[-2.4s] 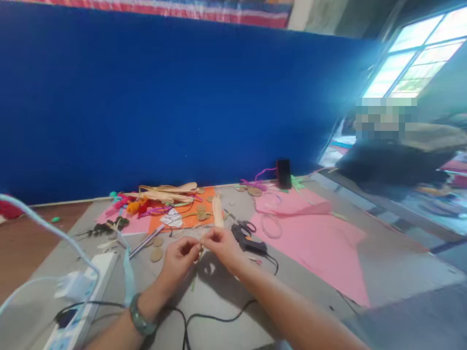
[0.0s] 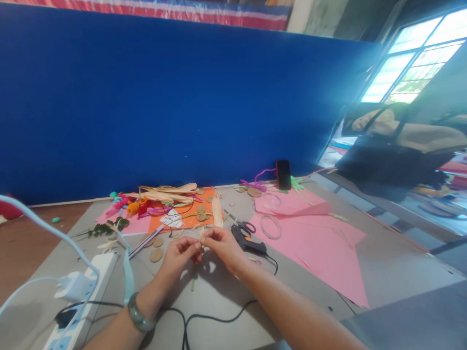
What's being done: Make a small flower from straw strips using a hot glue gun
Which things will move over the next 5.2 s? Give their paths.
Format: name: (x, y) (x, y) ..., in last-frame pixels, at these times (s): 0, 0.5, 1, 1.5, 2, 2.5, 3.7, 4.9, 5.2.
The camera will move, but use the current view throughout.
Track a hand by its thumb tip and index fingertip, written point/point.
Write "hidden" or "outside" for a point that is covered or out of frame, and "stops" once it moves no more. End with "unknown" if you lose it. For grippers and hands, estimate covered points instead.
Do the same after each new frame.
small straw flower: (201, 243) (201, 243) (199, 239) (169, 218) (157, 214) (162, 215) (171, 223) (181, 223) (186, 227)
left hand: (201, 243)/(201, 248) (201, 244)/(201, 249) (197, 240)/(197, 245) (172, 223)/(172, 223) (159, 217)/(159, 218) (165, 220)/(165, 221) (172, 223)/(173, 225) (183, 228)/(184, 228) (186, 231)/(187, 232)
right hand: (200, 240)/(204, 243) (199, 240)/(204, 244) (199, 237)/(202, 240) (209, 229)/(206, 232) (179, 235)/(178, 235) (188, 231)/(186, 235) (198, 229)/(195, 232) (190, 225)/(192, 231) (190, 229)/(188, 234)

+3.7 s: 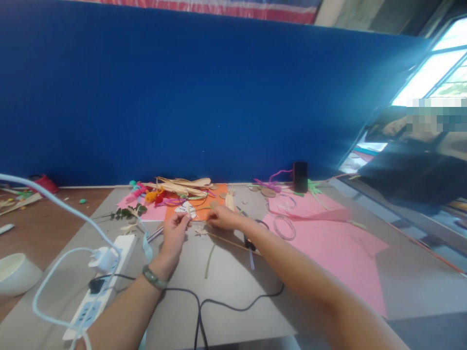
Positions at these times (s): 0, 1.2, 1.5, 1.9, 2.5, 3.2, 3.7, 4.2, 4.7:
small straw flower: (188, 214) (199, 214) (204, 219) (205, 218) (208, 220) stops
short straw strip: (207, 224) (207, 214) (207, 216) (207, 215) (210, 216) hidden hidden hidden hidden
left hand: (190, 213)/(189, 216) (201, 219)/(201, 220) (204, 222)/(204, 223) (204, 223)/(204, 227) (207, 225)/(206, 227) stops

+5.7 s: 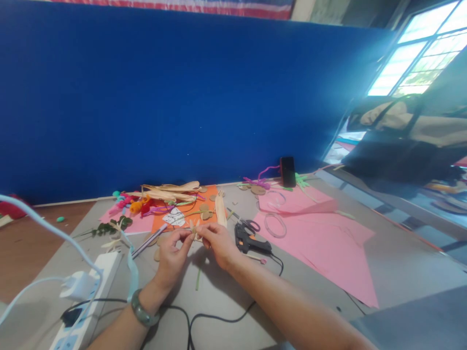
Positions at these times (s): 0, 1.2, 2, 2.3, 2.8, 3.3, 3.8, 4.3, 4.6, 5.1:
small straw flower: (195, 229) (195, 230) (195, 231) (195, 230) (195, 229) (193, 229) (194, 228) (193, 227) (190, 226) (187, 224)
black hot glue gun: (250, 242) (250, 242) (250, 242) (250, 242) (250, 242) (250, 242) (245, 240) (236, 223) (232, 221) (232, 221)
left hand: (193, 236)/(193, 236) (194, 237)/(195, 238) (196, 236)/(194, 239) (197, 236)/(195, 239) (196, 236)/(194, 238) (191, 234)/(190, 238) (192, 234)/(191, 237) (192, 233)/(190, 238) (188, 230)/(187, 236) (186, 229)/(187, 234)
right hand: (197, 228)/(199, 234) (197, 228)/(199, 235) (197, 229)/(201, 238) (196, 230)/(201, 236) (197, 229)/(202, 236) (227, 231)/(230, 229) (259, 252)/(250, 240) (232, 234)/(228, 235) (227, 229)/(224, 237) (227, 229)/(228, 241)

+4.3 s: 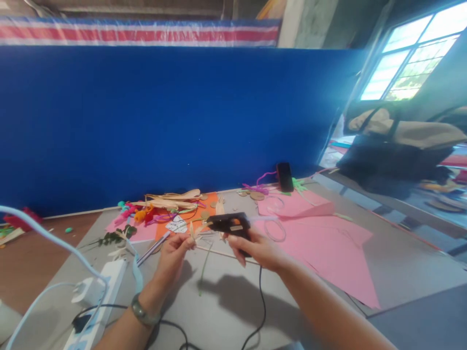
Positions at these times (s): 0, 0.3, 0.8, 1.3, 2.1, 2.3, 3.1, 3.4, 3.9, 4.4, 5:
small straw flower: (195, 232) (192, 232) (189, 230) (196, 234) (205, 241) (202, 238) (197, 234) stops
black hot glue gun: (231, 225) (225, 219) (227, 219) (223, 225) (236, 216) (252, 205) (229, 222) (221, 228) stops
left hand: (194, 238)/(192, 243) (190, 235)/(190, 241) (188, 234)/(189, 239) (195, 238)/(194, 244) (203, 245)/(201, 248) (201, 244)/(199, 247) (198, 239)/(196, 246) (195, 238)/(194, 243) (194, 240)/(193, 245) stops
right hand: (230, 236)/(227, 239) (226, 232)/(223, 241) (227, 233)/(228, 245) (222, 240)/(232, 256) (224, 233)/(228, 228) (241, 218)/(244, 219) (224, 237)/(224, 251) (218, 248)/(223, 261) stops

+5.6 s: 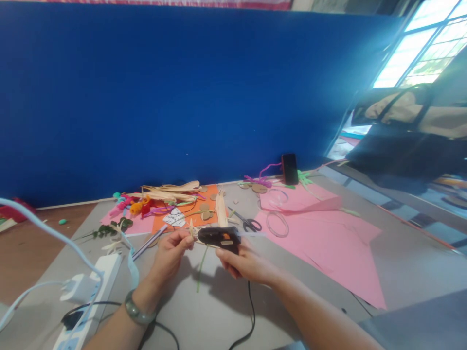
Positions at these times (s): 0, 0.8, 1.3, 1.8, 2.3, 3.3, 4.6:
small straw flower: (193, 231) (194, 231) (186, 224) (189, 225) (189, 228) (190, 227) (187, 225)
black hot glue gun: (220, 237) (221, 237) (222, 250) (225, 245) (213, 239) (214, 238) (226, 244)
left hand: (192, 237)/(190, 245) (192, 235)/(190, 243) (185, 228)/(184, 232) (188, 231)/(188, 234) (189, 232)/(188, 237) (190, 233)/(189, 238) (186, 230)/(186, 233)
right hand: (216, 249)/(226, 266) (216, 248)/(215, 255) (241, 253)/(231, 246) (242, 255)/(232, 246) (220, 256)/(216, 250) (220, 256)/(217, 249) (241, 249)/(234, 244)

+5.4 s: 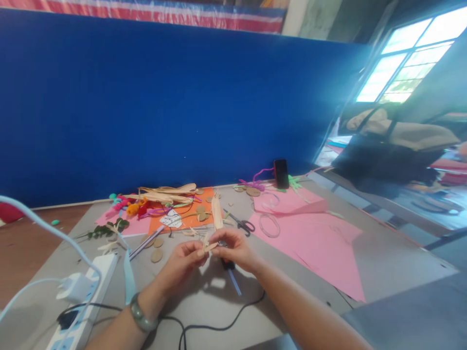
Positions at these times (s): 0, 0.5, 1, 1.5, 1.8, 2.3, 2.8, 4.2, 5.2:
small straw flower: (208, 247) (208, 250) (207, 251) (207, 249) (210, 250) (210, 249) (208, 248) (200, 240) (198, 239)
left hand: (206, 250)/(203, 256) (208, 254)/(203, 259) (208, 258)/(204, 262) (206, 254)/(202, 260) (208, 256)/(204, 263) (209, 257)/(205, 264) (207, 254)/(206, 260) (199, 248)/(199, 251) (197, 246)/(197, 250)
right hand: (212, 251)/(210, 241) (212, 256)/(212, 251) (212, 253)/(212, 249) (210, 254)/(211, 250) (210, 258)/(212, 253) (210, 258)/(212, 252) (208, 255)/(212, 250) (204, 251)/(202, 248) (202, 247)/(199, 243)

